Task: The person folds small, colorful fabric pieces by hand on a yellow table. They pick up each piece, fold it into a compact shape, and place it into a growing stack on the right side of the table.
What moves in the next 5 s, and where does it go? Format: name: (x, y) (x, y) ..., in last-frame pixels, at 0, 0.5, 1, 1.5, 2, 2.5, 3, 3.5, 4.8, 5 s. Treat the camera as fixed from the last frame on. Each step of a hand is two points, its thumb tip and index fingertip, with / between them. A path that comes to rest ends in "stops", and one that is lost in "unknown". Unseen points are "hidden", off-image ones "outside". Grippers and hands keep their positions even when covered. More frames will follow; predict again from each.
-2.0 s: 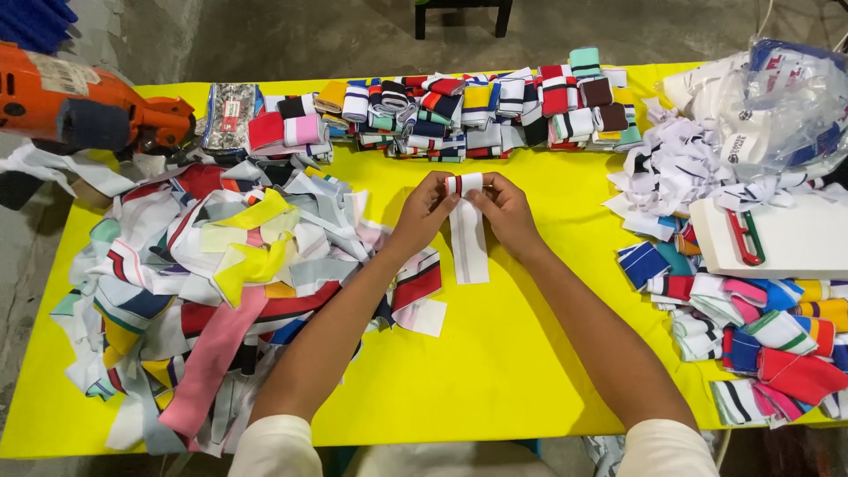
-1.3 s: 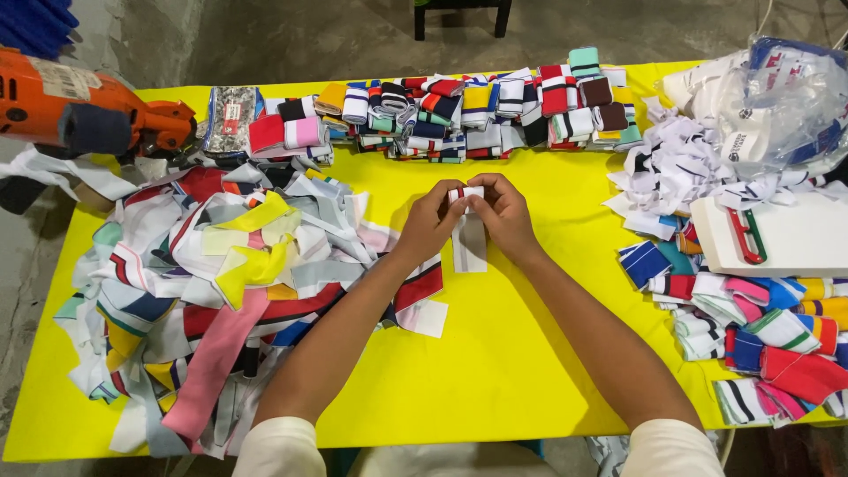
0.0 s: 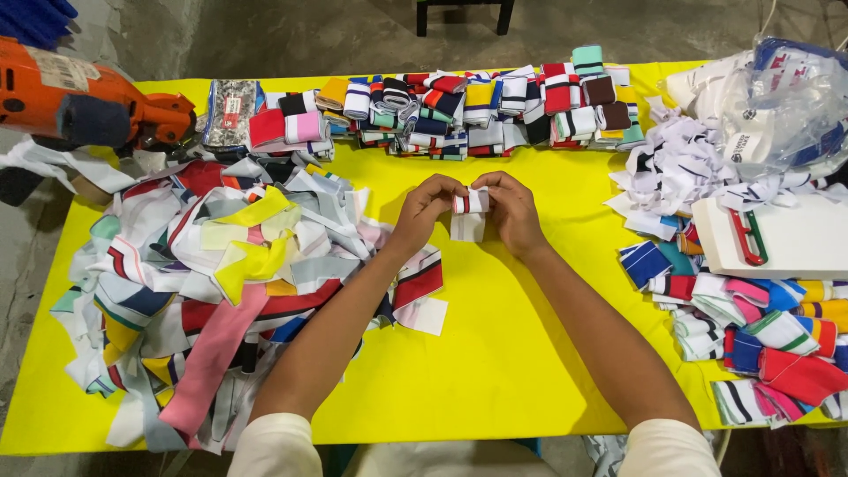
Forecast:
white fabric strip with thin maroon stripe: (469, 209) (460, 202) (463, 192) (463, 201) (464, 199) (467, 200) (462, 193) (466, 196) (644, 49) (637, 48)
left hand: (447, 199)/(463, 191) (448, 189)/(453, 182) (452, 192)/(456, 178) (455, 185)/(461, 172) (460, 194)/(463, 187) (461, 194)/(465, 190) (449, 187)/(455, 183) (460, 196)/(463, 191) (471, 207)/(471, 204) (474, 210)/(474, 208)
right hand: (489, 190)/(476, 183) (482, 193)/(481, 172) (481, 191)/(478, 180) (479, 195)/(473, 186) (474, 196)/(470, 189) (478, 188)/(471, 193) (463, 198)/(462, 201) (465, 205)/(463, 204) (650, 45)/(652, 37) (644, 51)/(647, 40)

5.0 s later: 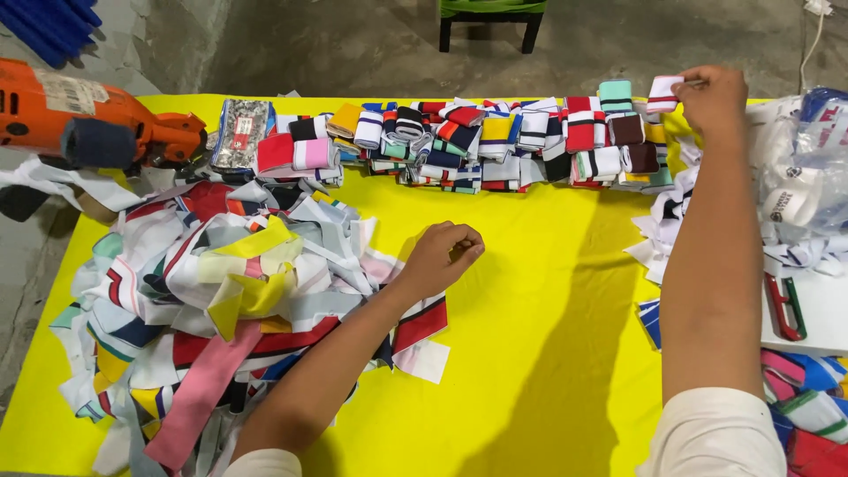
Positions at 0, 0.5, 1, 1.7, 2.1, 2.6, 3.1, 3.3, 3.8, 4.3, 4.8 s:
white fabric strip with thin maroon stripe: (665, 93) (650, 103) (640, 105) (642, 148) stops
red, black and white fabric strip: (420, 322) (420, 322) (420, 322) (420, 322) (414, 287) (477, 232) (526, 185) (521, 178) (538, 173) (575, 166) (498, 261)
left hand: (482, 250)/(483, 246) (484, 251)/(485, 247) (485, 253)/(486, 248) (438, 170)/(445, 171) (367, 172)/(390, 163) (446, 279)/(458, 230) (438, 216)/(452, 205) (436, 217)/(437, 194) (417, 228)/(423, 208) (371, 188)/(386, 172) (467, 240)/(516, 219)
right hand: (673, 88)/(677, 77) (661, 93)/(668, 84) (642, 110)/(649, 101) (457, 272)/(455, 242) (420, 269)/(401, 263) (497, 206)/(487, 188) (628, 161)/(608, 140) (625, 161)/(631, 132) (747, 163)/(684, 121) outside (483, 275)/(483, 258)

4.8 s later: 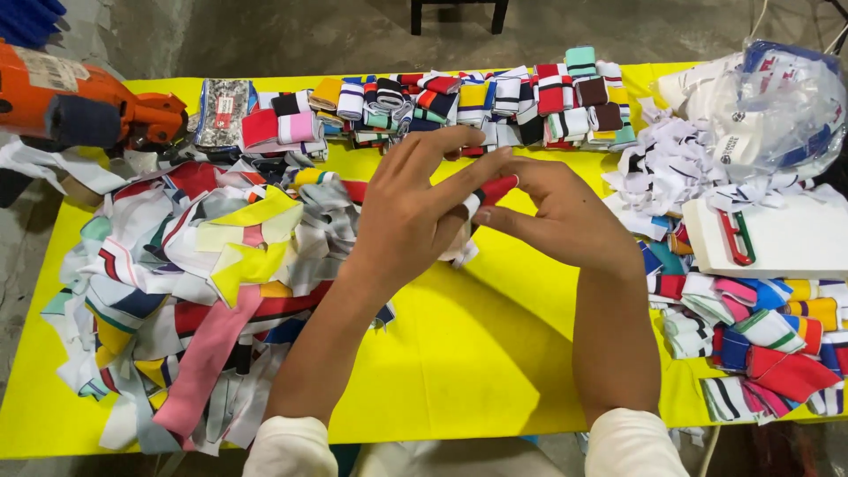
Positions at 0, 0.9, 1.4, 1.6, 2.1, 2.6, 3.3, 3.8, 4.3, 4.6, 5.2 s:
red, black and white fabric strip: (488, 196) (557, 178) (577, 183) (482, 251) (476, 263) (482, 242) stops
left hand: (458, 182)/(502, 151) (398, 175)/(424, 139) (346, 112)/(351, 80) (404, 149)/(408, 97) (465, 189)/(471, 131) (486, 213)/(499, 191) (471, 190)/(488, 176) (483, 186)/(484, 175) (489, 193)/(490, 183) (481, 186)/(485, 184) (498, 205)/(492, 162)
right hand: (475, 210)/(473, 200) (681, 176)/(645, 191) (816, 147)/(782, 164) (571, 145)/(582, 131) (469, 215)/(461, 219) (544, 201)/(519, 192) (499, 198)/(509, 191) (497, 195)/(505, 181) (501, 183)/(497, 190) (498, 185)/(495, 191) (506, 176)/(506, 175)

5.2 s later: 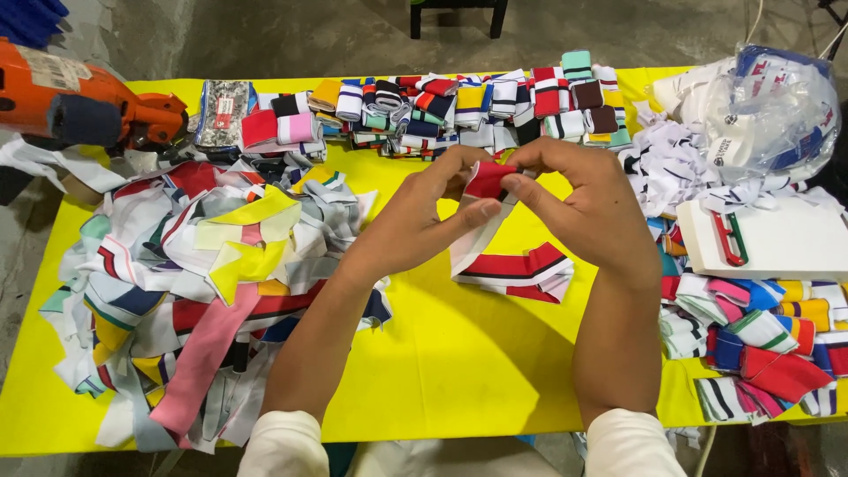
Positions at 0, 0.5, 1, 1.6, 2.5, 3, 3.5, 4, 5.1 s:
red, black and white fabric strip: (474, 241) (511, 205) (486, 240) (471, 238) (471, 238) (472, 239) (469, 239) (470, 239) (464, 227)
left hand: (497, 204)/(491, 162) (482, 237)/(482, 235) (480, 199)/(478, 155) (472, 191)/(479, 175) (471, 180)/(487, 175) (468, 179)/(482, 166) (466, 178)/(479, 163) (465, 181)/(475, 162) (459, 162)/(460, 140)
right hand: (505, 176)/(505, 175) (599, 107)/(604, 103) (545, 148)/(539, 144) (506, 178)/(489, 170) (499, 178)/(486, 174) (501, 178)/(489, 169) (496, 174)/(483, 168) (497, 175)/(481, 166) (495, 166)/(483, 147)

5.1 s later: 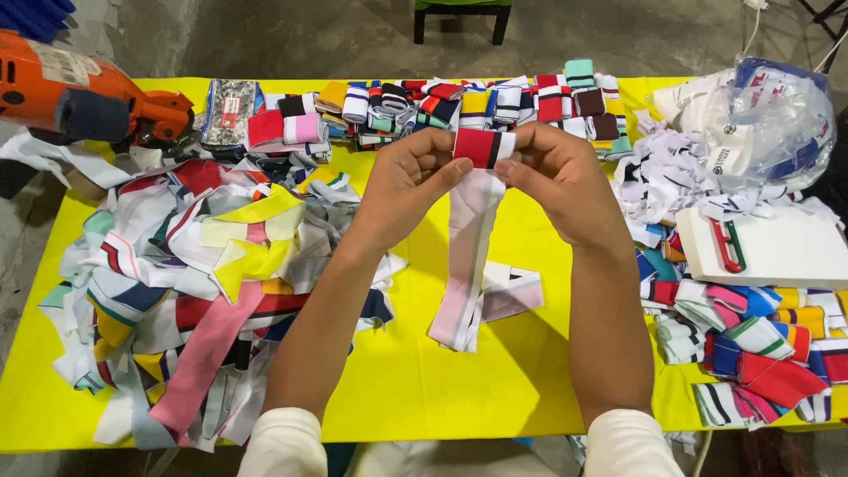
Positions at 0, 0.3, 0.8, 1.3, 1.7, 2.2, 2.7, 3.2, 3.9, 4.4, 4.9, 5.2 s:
left hand: (467, 164)/(468, 143) (460, 168)/(473, 149) (453, 167)/(474, 149) (472, 184)/(480, 157) (466, 189)/(477, 160) (462, 188)/(477, 158) (460, 189)/(476, 161) (459, 189)/(476, 168) (460, 171)/(472, 146) (461, 168)/(467, 147) (462, 161)/(468, 142) (456, 153)/(458, 146)
right hand: (502, 169)/(490, 150) (505, 163)/(492, 146) (506, 170)/(493, 158) (498, 171)/(500, 143) (495, 180)/(486, 161) (498, 177)/(489, 158) (505, 180)/(494, 163) (505, 180)/(493, 165) (496, 175)/(491, 154) (486, 179)/(477, 156) (485, 178)/(473, 156) (470, 182)/(458, 159)

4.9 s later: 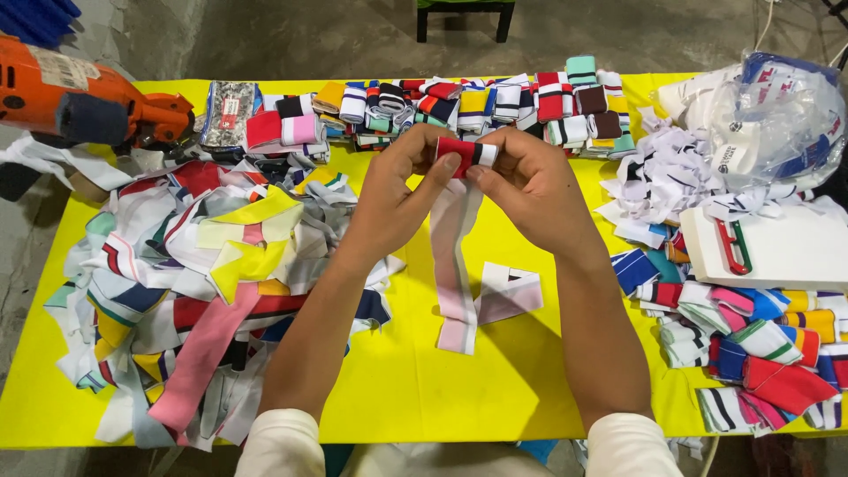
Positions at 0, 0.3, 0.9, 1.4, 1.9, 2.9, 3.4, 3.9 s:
right hand: (477, 178)/(464, 156) (461, 182)/(448, 159) (463, 181)/(449, 161) (471, 175)/(459, 153) (475, 170)/(465, 145) (485, 159)/(477, 140) (471, 157)/(467, 119) (485, 159)/(474, 142)

